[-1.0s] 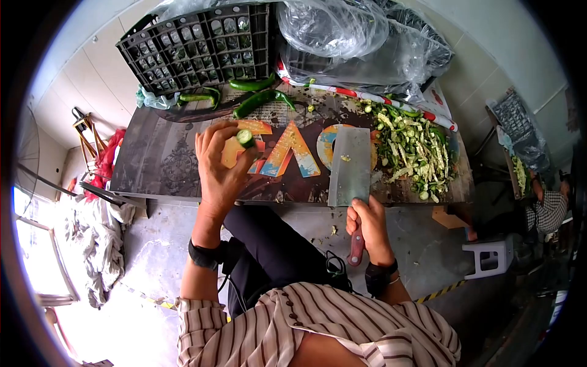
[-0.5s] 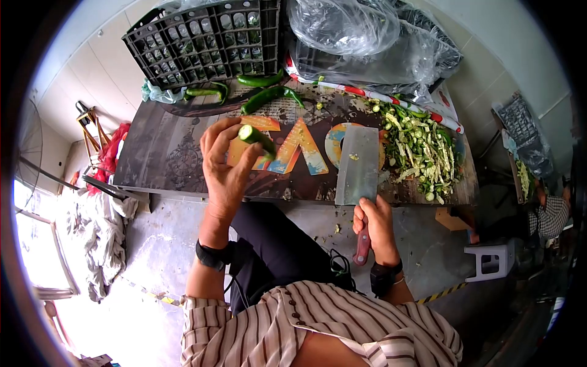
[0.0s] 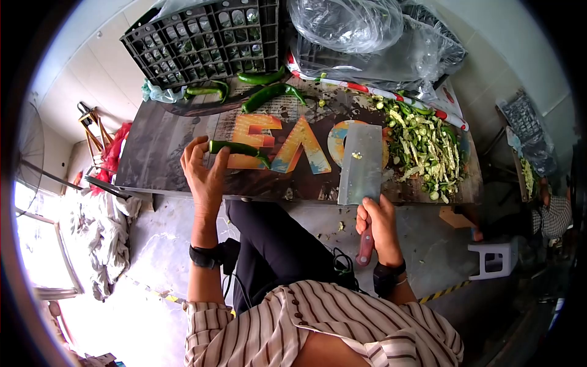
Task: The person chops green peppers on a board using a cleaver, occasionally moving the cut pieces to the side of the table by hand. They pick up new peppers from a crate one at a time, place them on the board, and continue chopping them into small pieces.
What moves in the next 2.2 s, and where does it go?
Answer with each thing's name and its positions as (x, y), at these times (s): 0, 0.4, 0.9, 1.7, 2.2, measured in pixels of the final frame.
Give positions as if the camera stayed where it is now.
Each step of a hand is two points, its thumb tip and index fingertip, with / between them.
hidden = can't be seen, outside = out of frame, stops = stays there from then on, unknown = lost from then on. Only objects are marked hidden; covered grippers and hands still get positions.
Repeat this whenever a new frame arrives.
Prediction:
cut green pepper: (237, 149) (233, 153) (250, 157) (270, 162) (274, 162)
cleaver with red handle: (361, 180) (362, 180) (361, 180) (351, 164) (292, 152)
left hand: (225, 149)/(212, 144) (216, 154)/(207, 140) (252, 160)/(253, 145) (262, 160)/(261, 152) (264, 159)/(264, 155)
right hand: (364, 196)/(365, 203) (364, 197)/(363, 201) (365, 196)/(364, 203) (359, 184)/(359, 188) (305, 169)/(319, 168)

